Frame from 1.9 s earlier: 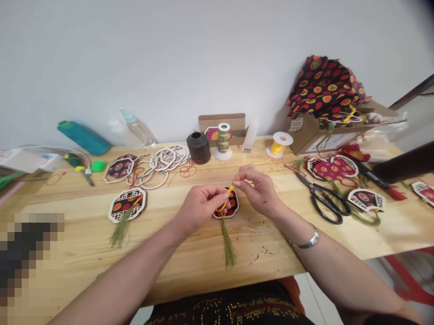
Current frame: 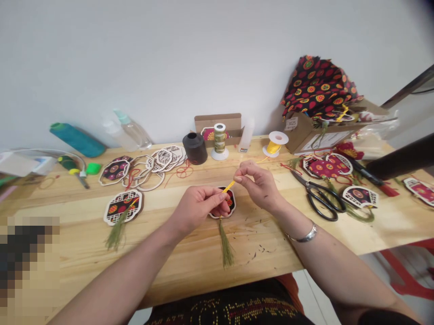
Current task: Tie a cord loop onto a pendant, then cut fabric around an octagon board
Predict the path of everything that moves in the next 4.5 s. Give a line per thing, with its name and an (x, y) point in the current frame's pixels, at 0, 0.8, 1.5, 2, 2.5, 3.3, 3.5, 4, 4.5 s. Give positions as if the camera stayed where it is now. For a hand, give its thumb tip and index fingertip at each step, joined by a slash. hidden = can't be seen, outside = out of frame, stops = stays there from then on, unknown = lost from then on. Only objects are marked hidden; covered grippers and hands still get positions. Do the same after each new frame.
left hand: (228, 195)/(229, 206) (230, 192)/(230, 184) (225, 194)/(230, 190) (228, 191)/(228, 196) (227, 193)/(226, 197) (226, 195)/(227, 198) (227, 197)/(227, 199) (225, 193)/(226, 196) (224, 192)/(225, 195)
right hand: (236, 176)/(238, 183) (230, 181)/(233, 188) (228, 185)/(229, 192) (230, 184)/(230, 193) (233, 181)/(233, 189) (230, 188)/(229, 188) (230, 188)/(232, 192) (228, 189)/(230, 193) (228, 192)/(225, 182)

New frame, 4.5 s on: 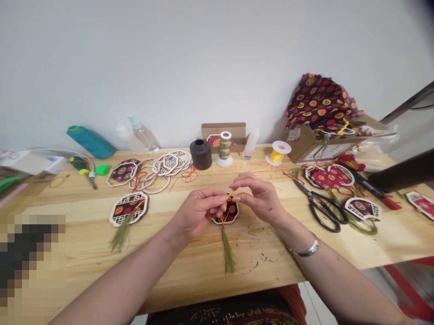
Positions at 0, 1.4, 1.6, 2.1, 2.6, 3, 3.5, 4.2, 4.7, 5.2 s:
left hand: (230, 198)/(231, 201) (230, 201)/(233, 202) (230, 196)/(228, 201) (230, 197)/(231, 201) (230, 197)/(232, 198) (211, 180)/(213, 171) (207, 182)/(214, 173) (208, 183)/(215, 174) (210, 181)/(213, 171) (206, 219)/(215, 210)
right hand: (233, 197)/(231, 188) (246, 174)/(249, 196) (242, 178)/(237, 188) (231, 194)/(230, 193) (233, 192)/(234, 198) (241, 179)/(242, 184) (223, 200)/(224, 203) (216, 209)/(220, 203) (243, 180)/(236, 175) (247, 217)/(239, 202)

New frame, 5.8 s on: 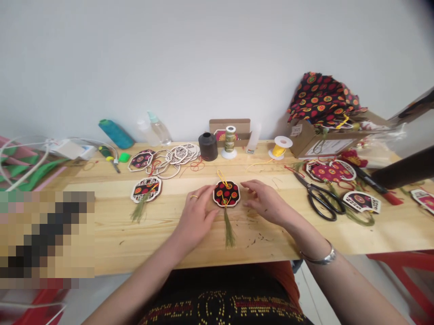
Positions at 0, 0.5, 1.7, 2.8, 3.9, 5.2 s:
black patterned octagon pendant with yellow cord and green tassel: (227, 194) (226, 194) (228, 193) (228, 194) (229, 193) (187, 187)
left hand: (215, 206)/(218, 187) (219, 208)/(219, 181) (230, 200)/(229, 189) (217, 203)/(228, 191) (225, 202)/(229, 190) (181, 194)/(188, 185)
right hand: (246, 201)/(238, 184) (238, 204)/(232, 181) (237, 205)/(231, 192) (224, 217)/(230, 216) (243, 200)/(238, 187) (196, 191)/(192, 184)

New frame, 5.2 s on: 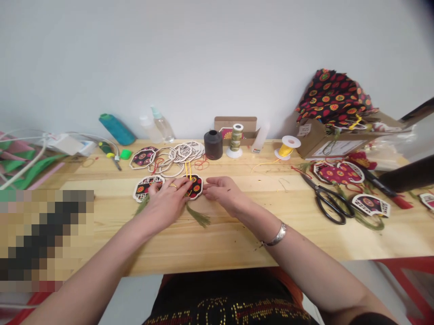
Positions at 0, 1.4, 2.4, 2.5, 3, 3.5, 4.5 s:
octagonal wooden lattice frame: hidden hidden (197, 145) (214, 169) (241, 189) (235, 192) (235, 195)
bunch of wooden lattice frames: (186, 152) (186, 152) (186, 152) (186, 152) (191, 146) (193, 145) (179, 129)
left hand: (186, 194)/(192, 184) (180, 159)/(185, 154) (209, 160)/(200, 131) (224, 184)/(217, 154) (195, 152)/(189, 134) (203, 153)/(200, 130) (184, 118)/(171, 97)
right hand: (203, 191)/(197, 184) (240, 193)/(245, 203) (258, 173)/(261, 193) (263, 170)/(264, 190) (261, 170)/(263, 189) (236, 206)/(230, 181) (236, 210)/(231, 189)

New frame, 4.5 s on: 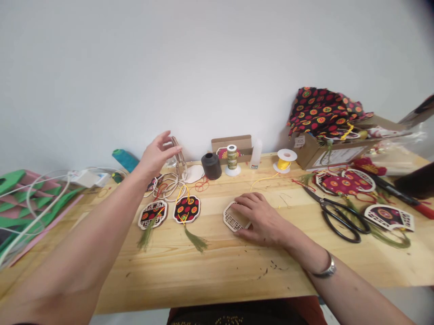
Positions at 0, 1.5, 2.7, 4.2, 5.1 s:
octagonal wooden lattice frame: (235, 216) (236, 228) stops
plain octagon board: (194, 172) (232, 205) (233, 212) (233, 215) (242, 223)
thin octagonal wooden ring: hidden hidden (164, 166) (197, 175) (250, 216)
bunch of wooden lattice frames: (179, 156) (190, 167) stops
left hand: (182, 147)/(171, 130) (196, 162)/(185, 152) (155, 164)/(154, 167) (186, 172)/(188, 169) (238, 215)/(239, 214)
right hand: (237, 232)/(231, 210) (243, 203)/(239, 208) (244, 207)/(236, 209) (235, 239)/(230, 196) (253, 204)/(256, 214)

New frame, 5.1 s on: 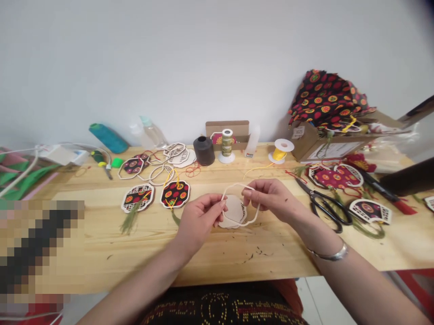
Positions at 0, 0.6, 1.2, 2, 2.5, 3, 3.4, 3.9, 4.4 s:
octagonal wooden lattice frame: (225, 215) (225, 215) (225, 215) hidden hidden hidden (234, 226) (232, 221) (264, 187)
plain octagon board: (231, 211) (229, 210) (228, 214) (221, 210) (222, 211) (236, 213) (236, 213) (235, 211) (268, 183)
thin octagonal wooden ring: (240, 204) (257, 187) (280, 176) (261, 214) (265, 212) (239, 188) (227, 182) stops
left hand: (228, 202)/(229, 202) (230, 216)/(221, 188) (231, 224)/(230, 193) (209, 219)/(206, 198) (222, 222)/(215, 197) (229, 223)/(225, 208) (219, 201)/(223, 194) (215, 202)/(221, 190) (219, 201)/(222, 191)
right hand: (244, 192)/(246, 202) (264, 177)/(259, 179) (291, 168)/(288, 170) (261, 197)/(261, 204) (263, 194)/(259, 196) (245, 180)/(249, 187) (236, 202)/(240, 193) (234, 227)/(233, 194) (264, 192)/(273, 170)

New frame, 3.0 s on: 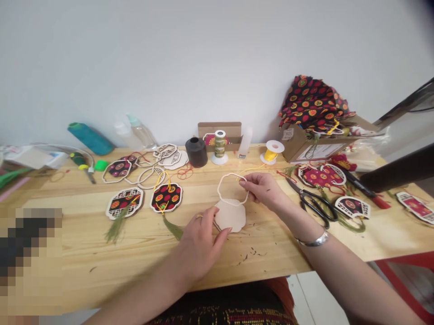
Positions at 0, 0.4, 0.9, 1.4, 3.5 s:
octagonal wooden lattice frame: hidden (228, 229) (225, 224) (257, 188) (254, 188)
plain octagon board: (230, 216) (230, 215) (229, 214) (260, 184) (206, 213)
thin octagonal wooden ring: (233, 190) (221, 184) stops
black fabric with red and orange circles: (313, 104) (313, 104) (313, 104) (313, 104) (324, 229)
left hand: (223, 226)/(219, 210) (212, 203)/(216, 196) (208, 205)/(214, 192) (213, 204)/(215, 194) (200, 192)/(220, 189)
right hand: (239, 182)/(242, 189) (230, 204)/(233, 194) (228, 229)/(226, 196) (257, 193)/(266, 171) (309, 148)/(301, 153)

